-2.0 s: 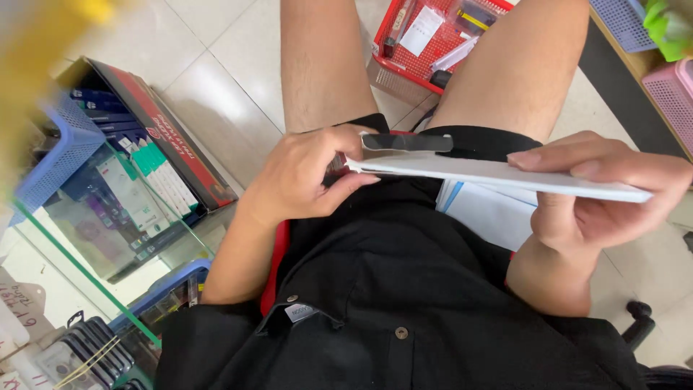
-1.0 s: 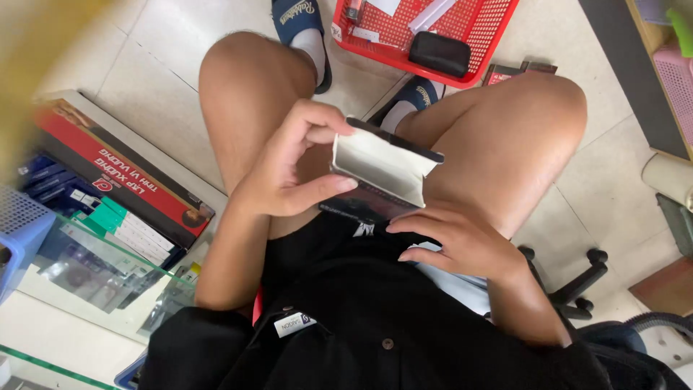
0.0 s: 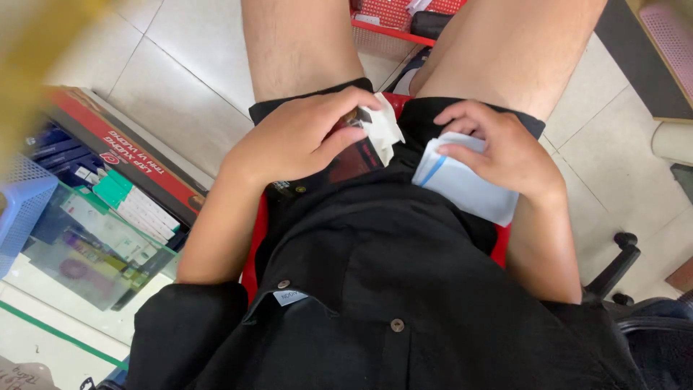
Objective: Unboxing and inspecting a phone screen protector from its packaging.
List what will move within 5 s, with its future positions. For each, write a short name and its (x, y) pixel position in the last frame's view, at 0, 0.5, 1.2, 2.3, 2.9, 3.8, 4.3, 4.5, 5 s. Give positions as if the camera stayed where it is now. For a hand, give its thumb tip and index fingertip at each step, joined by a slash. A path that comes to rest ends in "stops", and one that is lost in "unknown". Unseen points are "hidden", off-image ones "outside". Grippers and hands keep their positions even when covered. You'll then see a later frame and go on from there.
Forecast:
red and black screen protector box: (338, 157) (336, 168) (324, 174) (275, 190) stops
white protective sleeve: (471, 186) (464, 173) (514, 156) (412, 239) (384, 257) (364, 212) (326, 184) (327, 165) (350, 205)
black glass screen protector: hidden hidden hidden hidden hidden (406, 215) (360, 132) (360, 111) (380, 154)
left hand: (363, 142)/(380, 118) (356, 148)/(354, 111) (362, 159)/(372, 129) (413, 271)/(458, 158) (387, 291)/(434, 241) (359, 245)/(442, 206) (308, 141)/(396, 109) (306, 101)/(375, 110) (341, 114)/(414, 149)
right hand: (441, 157)/(440, 126) (455, 192)/(468, 137) (536, 140)/(566, 121) (482, 222)/(491, 187) (427, 273)/(436, 260) (485, 174)/(497, 169) (325, 251)/(302, 223) (325, 251)/(307, 205) (412, 169)/(376, 112)

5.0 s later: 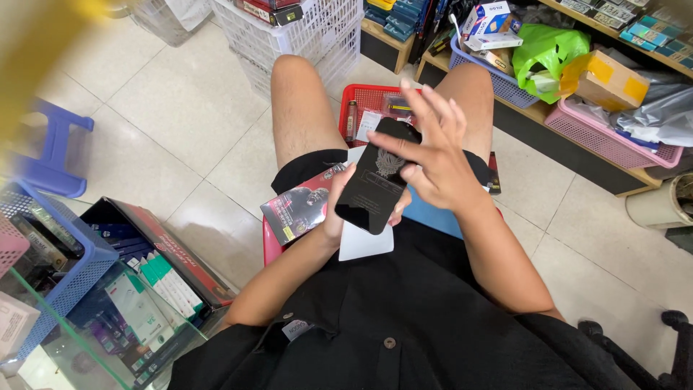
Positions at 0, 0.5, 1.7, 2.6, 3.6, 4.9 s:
red and black screen protector box: (305, 204) (305, 204) (305, 204) (305, 204) (354, 199) (387, 191)
white protective sleeve: (364, 222) (384, 189) (398, 185) (397, 182) (467, 159) (403, 189)
black glass screen protector: (378, 175) (470, 156) (494, 168) (484, 159) hidden hidden
left hand: (350, 160)/(401, 175) (390, 196)/(408, 177) (396, 185)/(392, 174) (394, 184)/(390, 174) (384, 172)/(378, 166) (406, 213)/(394, 152)
right hand: (398, 168)/(371, 146) (534, 140)/(532, 140) (570, 182)/(573, 167) (551, 165)/(559, 155) (476, 172)/(486, 162) (447, 222)/(451, 194)

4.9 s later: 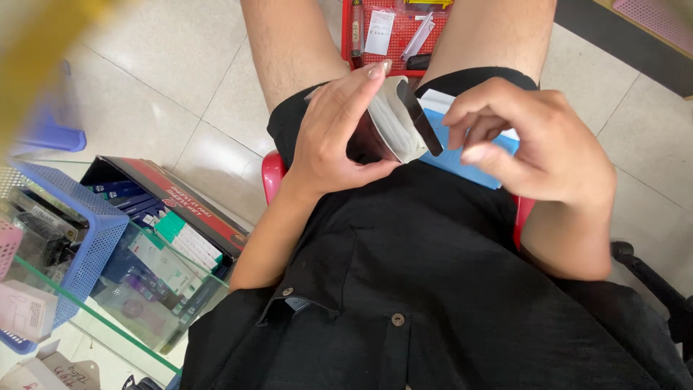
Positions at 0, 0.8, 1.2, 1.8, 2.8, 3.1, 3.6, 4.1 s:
red and black screen protector box: (374, 125) (326, 139) (316, 145) stops
blue protective sleeve: (466, 155) (478, 101) (407, 96) (405, 148) (388, 117) (383, 129) (387, 136) (344, 53)
black glass privacy screen protector: hidden hidden hidden hidden (574, 68) (424, 152) (426, 149) (390, 76)
left hand: (402, 149)/(376, 70) (372, 155)/(358, 80) (427, 190)/(363, 70) (419, 188)/(431, 116) (410, 160)/(432, 133) (389, 140)/(425, 96) (394, 168)/(440, 112) (347, 59)/(427, 37)
right hand: (452, 158)/(457, 121) (464, 94)/(472, 62) (451, 56)/(474, 26) (462, 122)/(458, 83) outside (454, 82)/(456, 83) (462, 85)/(460, 58) (381, 223)/(359, 187)

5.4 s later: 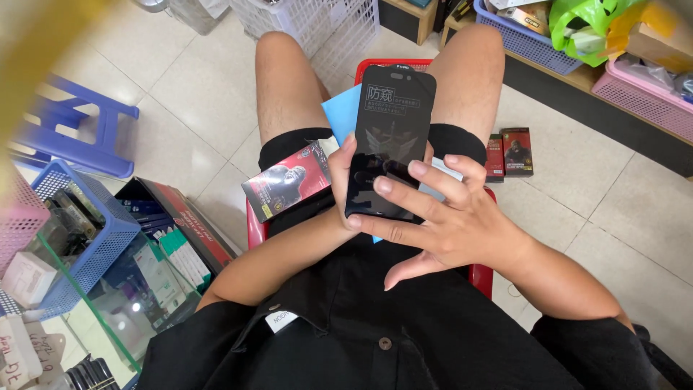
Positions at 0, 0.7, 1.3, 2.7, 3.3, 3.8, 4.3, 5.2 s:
red and black screen protector box: (290, 181) (290, 181) (290, 181) (290, 181) (290, 181) (290, 181) (301, 193) (325, 185)
blue protective sleeve: (349, 125) (351, 139) (395, 170) (384, 204) (384, 189) (378, 186) (402, 183) (440, 213)
black glass privacy screen protector: (390, 143) (392, 159) (426, 198) (478, 200) (467, 155) (400, 161) hidden hidden
left hand: (347, 131)/(406, 151) (346, 148)/(405, 134) (391, 178)/(444, 206) (386, 207)/(389, 194) (385, 198)/(383, 185) (377, 194)/(375, 186) (375, 192)/(375, 172) (369, 203)/(347, 159)
right hand: (386, 290)/(359, 222) (404, 276)/(367, 192) (454, 174)/(446, 126) (571, 205)/(547, 178) (552, 153)/(558, 140) (426, 166)/(445, 146) (405, 194)/(407, 178) (464, 227)/(479, 216)

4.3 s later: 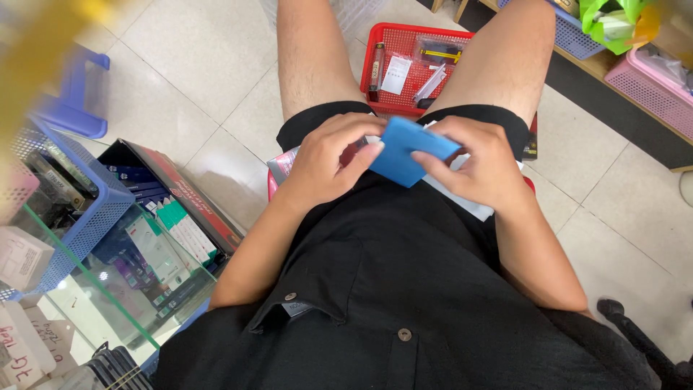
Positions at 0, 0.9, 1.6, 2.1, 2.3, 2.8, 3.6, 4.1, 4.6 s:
red and black screen protector box: (309, 157) (345, 147) (355, 158) (326, 151) (311, 154) (302, 179) stops
blue protective sleeve: (412, 149) (454, 182) hidden hidden hidden hidden hidden hidden hidden
white protective sleeve: (466, 193) (466, 193) (466, 193) (457, 139) (449, 134) (422, 85) (403, 118) (393, 159) (335, 159)
left hand: (384, 158)/(385, 136) (377, 171)/(360, 120) (382, 188)/(387, 113) (367, 172)/(363, 103) (376, 163)/(370, 110) (427, 118)/(438, 83) (394, 137)/(396, 113) (383, 161)/(382, 131) (324, 179)/(384, 127)
right hand: (414, 162)/(418, 144) (479, 197)/(495, 184) (427, 148)/(436, 102) (452, 126)/(465, 109) (468, 110)/(479, 85) (441, 83)/(478, 50) (398, 139)/(411, 97) (419, 165)/(415, 153) (405, 163)/(400, 159)

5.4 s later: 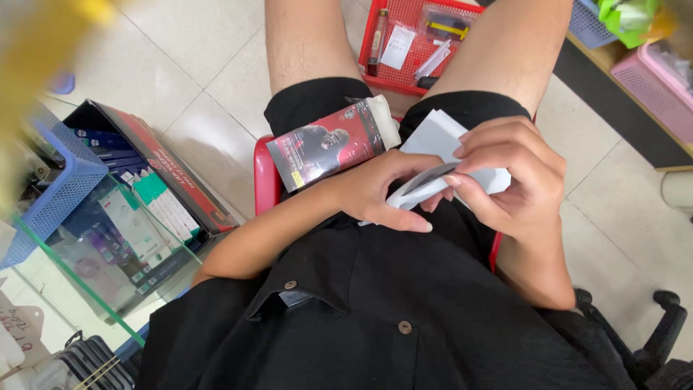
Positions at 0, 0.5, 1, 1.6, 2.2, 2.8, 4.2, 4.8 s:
white protective sleeve: (412, 193) (401, 186) (430, 124) (373, 99) (320, 81) (365, 107) (397, 149) (407, 156)
black glass screen protector: (431, 177) (526, 157) (410, 165) (387, 132) (364, 111) (390, 153) (528, 147) (469, 112)
left hand: (423, 230)/(444, 197) (386, 227)/(442, 168) (410, 146)/(435, 163) (364, 115)/(427, 126) (326, 93)/(381, 90) (365, 110)/(420, 139) (373, 144)/(379, 130) (402, 143)/(399, 126)
right hand: (440, 172)/(459, 161) (591, 150)/(592, 142) (452, 131)/(453, 113) (447, 155)/(481, 96) (355, 232)/(329, 188) (425, 175)/(385, 116) (599, 155)/(627, 133) (486, 114)/(540, 91)

